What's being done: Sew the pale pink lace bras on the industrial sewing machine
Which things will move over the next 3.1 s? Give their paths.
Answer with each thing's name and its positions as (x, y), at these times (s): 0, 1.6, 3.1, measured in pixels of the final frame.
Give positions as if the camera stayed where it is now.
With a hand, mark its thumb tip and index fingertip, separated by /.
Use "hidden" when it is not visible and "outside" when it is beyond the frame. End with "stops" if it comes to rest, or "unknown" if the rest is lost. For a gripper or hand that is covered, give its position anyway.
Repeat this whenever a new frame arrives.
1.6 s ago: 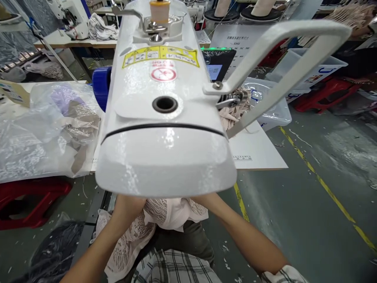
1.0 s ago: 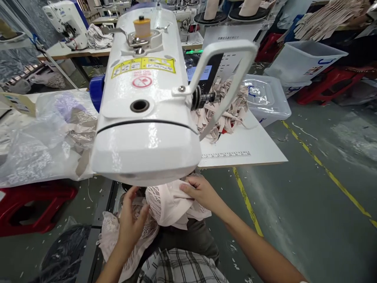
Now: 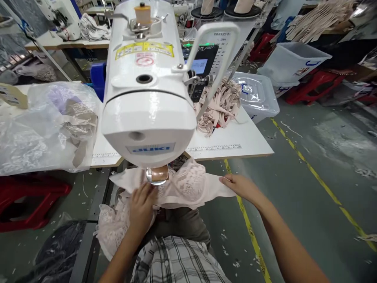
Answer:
pale pink lace bra: (177, 186) (188, 181) (188, 181)
pale pink lace bra: (114, 225) (186, 236) (161, 193)
left hand: (146, 201)/(155, 190) (174, 211)/(172, 217) (144, 171)/(139, 179)

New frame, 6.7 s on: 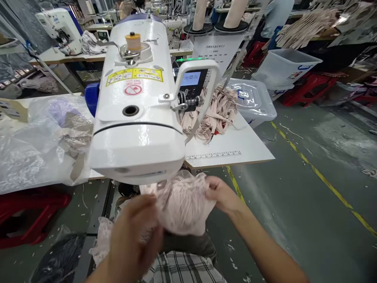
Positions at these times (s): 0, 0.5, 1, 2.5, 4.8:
pale pink lace bra: (180, 204) (171, 219) (169, 220) (182, 198) hidden
left hand: (156, 218)/(155, 202) (145, 185)/(144, 195) (136, 179)/(141, 186) (157, 228)/(160, 206) unknown
right hand: (201, 198)/(197, 195) (162, 186)/(174, 194) (160, 178)/(175, 184) (221, 193)/(225, 194) unknown

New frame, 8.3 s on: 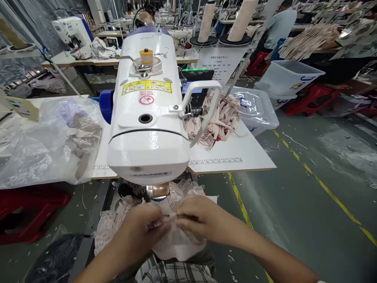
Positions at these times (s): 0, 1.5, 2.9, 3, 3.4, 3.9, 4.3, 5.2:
pale pink lace bra: (176, 234) (158, 208) (165, 210) (166, 210) (168, 209) (170, 205) (169, 206) (172, 210)
pale pink lace bra: (113, 224) (113, 224) (113, 224) (113, 224) (113, 224) (113, 224) (113, 224) (116, 236)
left hand: (166, 221)/(151, 231) (141, 176)/(138, 186) (147, 184)/(144, 192) (147, 184)/(146, 187) (142, 184)/(141, 190) (171, 228)/(156, 205) (148, 225)/(150, 210) (111, 253)/(108, 269)
right hand: (176, 222)/(179, 229) (177, 180)/(167, 172) unknown

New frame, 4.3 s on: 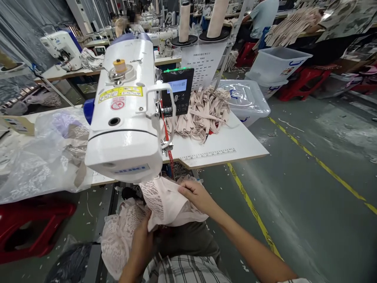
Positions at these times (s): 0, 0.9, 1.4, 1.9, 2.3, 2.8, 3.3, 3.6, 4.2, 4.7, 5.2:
pale pink lace bra: (122, 234) (120, 237) (133, 271) (159, 241) (150, 197) (151, 198) (158, 201) (166, 203) (159, 217) (144, 194) (146, 191)
left hand: (150, 224)/(151, 209) (118, 254)/(116, 271) (133, 241)/(135, 245) (173, 218)/(164, 233) (146, 185)/(139, 201) (143, 184)/(142, 190) (141, 186)/(127, 199) (136, 188)/(134, 188) (161, 214)/(147, 224) (140, 179)/(144, 188) (135, 177)/(135, 189)
right hand: (179, 187)/(185, 195) (159, 216)/(159, 198) outside (178, 233)/(177, 215) (159, 183)/(168, 190) (163, 190)/(163, 182) (185, 203)/(182, 210) (192, 201)/(188, 209) (169, 211)/(177, 218) (159, 180)/(165, 183) (160, 178)/(163, 174)

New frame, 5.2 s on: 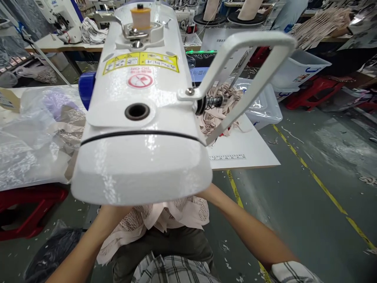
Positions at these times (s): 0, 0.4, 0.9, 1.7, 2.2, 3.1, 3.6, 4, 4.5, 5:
pale pink lace bra: (160, 217) (161, 210) (169, 205) (162, 220) (164, 217) (170, 208) (179, 204) (177, 208) (178, 204) (178, 204)
pale pink lace bra: (106, 239) (106, 239) (106, 239) (106, 239) (106, 239) (106, 239) (106, 239) (119, 231) (101, 279) outside
left hand: (137, 180)/(135, 192) (136, 176)/(134, 187) (135, 183)/(134, 185) (150, 194)/(141, 210) (143, 185)/(143, 187) (152, 223)/(147, 206) (142, 224)/(155, 206) (109, 224)/(106, 222) (124, 263)/(120, 282) (165, 241)/(153, 252)
right hand: (167, 184)/(169, 179) (178, 199)/(168, 192) (197, 181)/(192, 177) (164, 195)/(178, 205) (161, 184)/(174, 191) (184, 194)/(190, 203) (228, 199)/(238, 210) (168, 212)/(172, 190) outside/(129, 256) outside

